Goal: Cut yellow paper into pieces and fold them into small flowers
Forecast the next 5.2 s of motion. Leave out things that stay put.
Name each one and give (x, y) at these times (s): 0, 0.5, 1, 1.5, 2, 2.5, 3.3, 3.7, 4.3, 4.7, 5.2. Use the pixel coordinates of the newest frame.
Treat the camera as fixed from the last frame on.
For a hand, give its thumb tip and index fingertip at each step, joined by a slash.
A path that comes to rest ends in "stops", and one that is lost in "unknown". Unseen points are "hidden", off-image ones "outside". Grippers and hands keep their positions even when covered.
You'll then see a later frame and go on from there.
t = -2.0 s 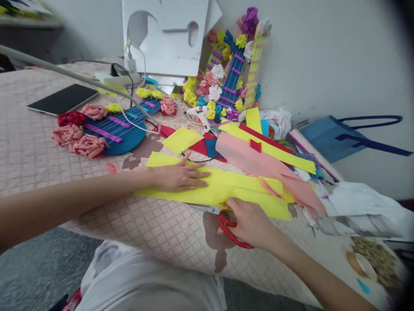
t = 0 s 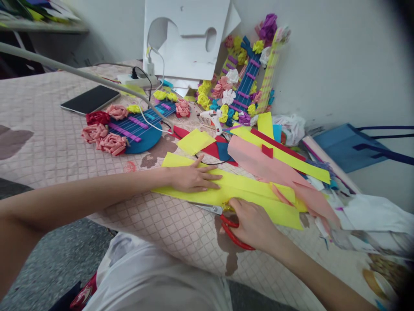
scissors with red and yellow handles: (224, 215) (218, 214) (215, 213) (212, 214) (228, 218) (227, 218) (218, 216) (215, 215) (213, 214) (207, 211) (204, 211)
long yellow paper strip: (230, 178) (230, 177) (230, 177) (230, 177) (238, 180) stops
long yellow paper strip: (224, 194) (225, 191) (225, 191) (225, 191) (235, 196) stops
left hand: (207, 191)/(221, 191) (207, 191)/(222, 191) (207, 191)/(222, 191) (208, 191)/(222, 190) (217, 193)/(229, 192) (197, 185)/(213, 185) (193, 187)/(209, 186) stops
right hand: (221, 229)/(230, 211) (216, 221)/(226, 212) (215, 220)/(223, 211) (210, 219)/(221, 212) (227, 229)/(235, 218) (224, 233)/(234, 218) (217, 224)/(228, 218) (213, 223)/(223, 215) (210, 223)/(222, 214) (204, 222)/(215, 209) (200, 219)/(213, 208)

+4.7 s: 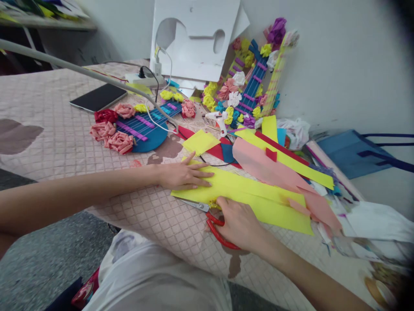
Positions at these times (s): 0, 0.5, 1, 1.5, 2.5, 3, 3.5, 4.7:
scissors with red and yellow handles: (211, 213) (208, 212) (206, 212) (214, 224) (235, 234) (238, 230) (246, 233) (246, 234)
long yellow paper strip: (241, 181) (240, 181) (240, 183) (241, 184) (243, 184) (243, 184) (243, 184) (243, 191)
long yellow paper strip: (238, 195) (238, 195) (239, 195) (239, 199) (241, 202) (241, 202) (241, 202) (293, 145)
left hand: (198, 188)/(213, 189) (198, 188)/(213, 188) (197, 188)/(213, 188) (197, 187)/(213, 186) (162, 281)/(156, 295) unknown
right hand: (207, 223)/(219, 211) (204, 220)/(217, 210) (202, 217)/(215, 209) (212, 234)/(222, 222) (232, 246)/(242, 234) (235, 241)/(244, 230) (253, 251)/(248, 234) (299, 139)/(301, 136)

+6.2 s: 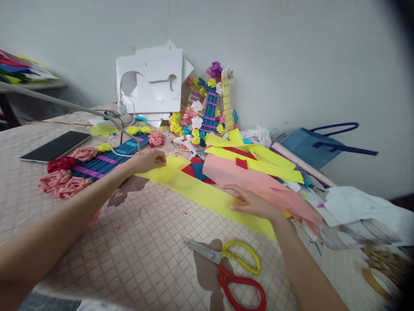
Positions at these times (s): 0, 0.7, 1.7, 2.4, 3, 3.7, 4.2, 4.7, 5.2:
long yellow paper strip: (207, 195) (205, 193) (232, 207) (205, 201) (200, 184) (199, 206) stops
left hand: (166, 166)/(164, 167) (158, 164)/(158, 159) (174, 153)/(169, 150) (196, 168)/(192, 169) (173, 157)/(168, 158) (169, 194)/(170, 184) (165, 194)/(168, 182) stops
right hand: (231, 208)/(222, 190) (255, 207)/(253, 210) (270, 180)/(267, 181) (200, 188)/(201, 185) (236, 202)/(224, 198) (227, 208)/(232, 207) (227, 210)/(227, 202) stops

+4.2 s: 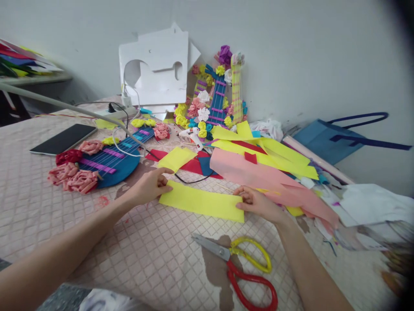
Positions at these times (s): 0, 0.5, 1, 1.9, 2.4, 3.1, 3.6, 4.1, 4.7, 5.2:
long yellow paper strip: (202, 202) (203, 203) (204, 202) (204, 202) (202, 200) (198, 198) (197, 199) (198, 199) (194, 198) (184, 194)
left hand: (172, 189)/(174, 176) (172, 186)/(173, 175) (171, 187)/(173, 176) (172, 188)/(173, 176) (172, 187)/(172, 175) (170, 185)/(170, 176) (169, 185)/(170, 176) (169, 185)/(169, 176) (167, 183)/(167, 175) (155, 179)/(157, 171)
right hand: (236, 206)/(236, 197) (234, 206)/(235, 200) (234, 206)/(235, 200) (236, 199)/(236, 192) (241, 205)/(231, 197) (247, 223)/(239, 201) (248, 236)/(234, 218) (244, 228)/(234, 205) (249, 232)/(235, 213) (242, 220)/(229, 205)

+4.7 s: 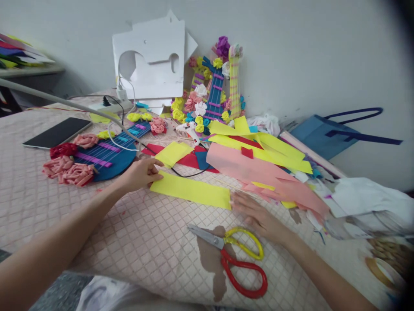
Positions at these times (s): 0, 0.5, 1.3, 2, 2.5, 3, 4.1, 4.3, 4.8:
scissors with red and yellow handles: (225, 244) (225, 244) (225, 244) (225, 244) (225, 244) (225, 244) (225, 244) (225, 245) (243, 188)
long yellow paper strip: (191, 191) (181, 188) (179, 185) (179, 184) (186, 189) (182, 188) (180, 188) (179, 185) (170, 179)
left hand: (163, 177)/(164, 169) (152, 173)/(154, 166) (216, 207)/(219, 204) (214, 191)/(219, 188) (219, 184)/(214, 181) (223, 177)/(217, 179) (204, 185)/(200, 183) (200, 180)/(195, 179) (194, 168)/(195, 168)
right hand: (243, 223)/(231, 205) (237, 212)/(225, 198) (230, 190)/(220, 186) (234, 188)/(227, 183) (231, 184)/(226, 188) (217, 193)/(222, 197) (242, 275)/(238, 245) (240, 273)/(234, 248) (246, 206)/(243, 200)

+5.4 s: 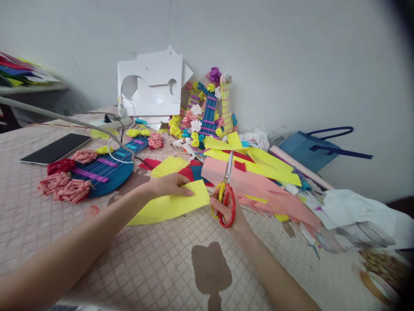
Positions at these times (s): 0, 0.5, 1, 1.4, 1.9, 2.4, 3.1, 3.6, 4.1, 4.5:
scissors with red and yellow handles: (226, 184) (215, 204) (210, 209) (209, 210) (212, 209) stops
long yellow paper strip: (169, 206) (160, 194) (159, 194) (160, 194) (161, 199) stops
left hand: (195, 196)/(193, 197) (185, 174)/(182, 176) (184, 170)/(183, 173) (185, 171)/(181, 175) (182, 187)/(186, 183) (181, 188)/(184, 184) stops
right hand: (211, 199)/(216, 196) (232, 206)/(204, 222) (228, 208)/(201, 235) (228, 209)/(198, 237) (230, 206)/(202, 233) (228, 207)/(204, 234) (229, 208)/(207, 237) (230, 206)/(209, 237) (229, 207)/(208, 238) (226, 208)/(211, 236)

